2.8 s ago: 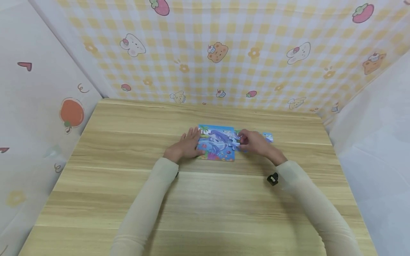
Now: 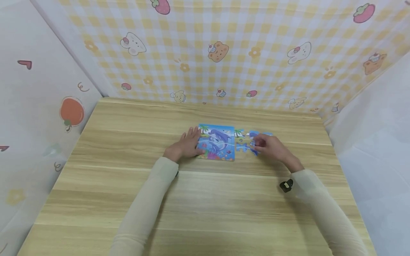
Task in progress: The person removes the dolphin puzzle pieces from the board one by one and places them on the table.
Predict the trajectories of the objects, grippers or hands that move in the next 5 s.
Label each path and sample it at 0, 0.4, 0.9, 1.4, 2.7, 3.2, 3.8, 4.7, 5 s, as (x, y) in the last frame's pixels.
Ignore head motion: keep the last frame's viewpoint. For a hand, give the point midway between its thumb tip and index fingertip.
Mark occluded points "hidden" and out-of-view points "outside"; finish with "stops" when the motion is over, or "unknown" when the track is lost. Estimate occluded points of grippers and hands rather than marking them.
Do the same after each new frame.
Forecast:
blue and purple edge puzzle piece: (230, 143) (230, 143) (230, 143) (229, 142) (234, 141) (250, 142) (265, 146) (269, 149) (269, 149)
right hand: (252, 146) (236, 146) (227, 146) (226, 144) (235, 141) (250, 142) (266, 147) (271, 151) (271, 151)

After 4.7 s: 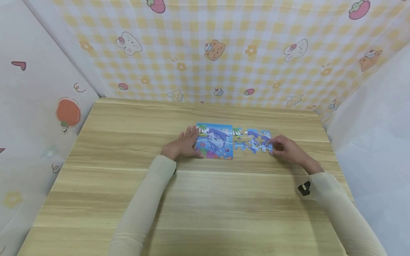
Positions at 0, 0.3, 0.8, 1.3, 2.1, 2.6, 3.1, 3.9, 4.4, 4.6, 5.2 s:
right hand: (269, 149) (269, 149) (268, 145) (257, 146) (240, 148) (232, 146) (222, 148) (204, 149) stops

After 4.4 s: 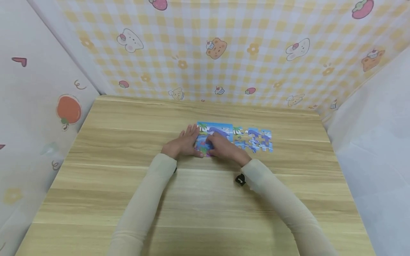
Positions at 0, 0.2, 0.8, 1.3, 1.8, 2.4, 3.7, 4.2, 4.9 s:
green seaweed corner puzzle piece: (204, 150) (204, 150) (203, 147) (204, 146) (216, 147) (233, 150) (240, 156) stops
right hand: (204, 149) (204, 148) (204, 146) (206, 144) (218, 146) (234, 151) (242, 157) (235, 153) (217, 147)

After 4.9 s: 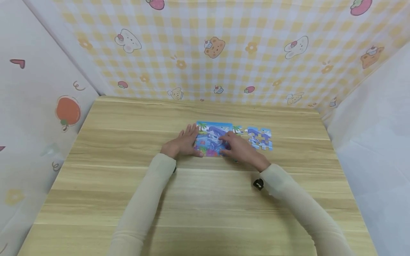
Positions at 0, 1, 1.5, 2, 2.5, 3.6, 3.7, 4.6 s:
pink coral edge puzzle piece: (214, 151) (213, 151) (213, 150) (213, 149) (214, 149) (232, 150) (236, 151) (254, 158)
right hand: (217, 146) (212, 150) (213, 149) (215, 148) (215, 147) (236, 150) (238, 151) (256, 158)

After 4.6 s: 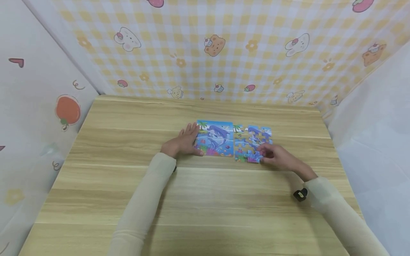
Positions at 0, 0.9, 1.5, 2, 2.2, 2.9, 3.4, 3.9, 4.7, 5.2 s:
blue corner puzzle piece with red fish: (227, 151) (227, 151) (227, 151) (227, 151) (227, 151) (227, 151) (228, 149) (228, 148) (236, 147) (249, 150)
right hand: (257, 157) (259, 157) (255, 152) (246, 150) (240, 150) (226, 149) (224, 150) (224, 148) (236, 150) (250, 155)

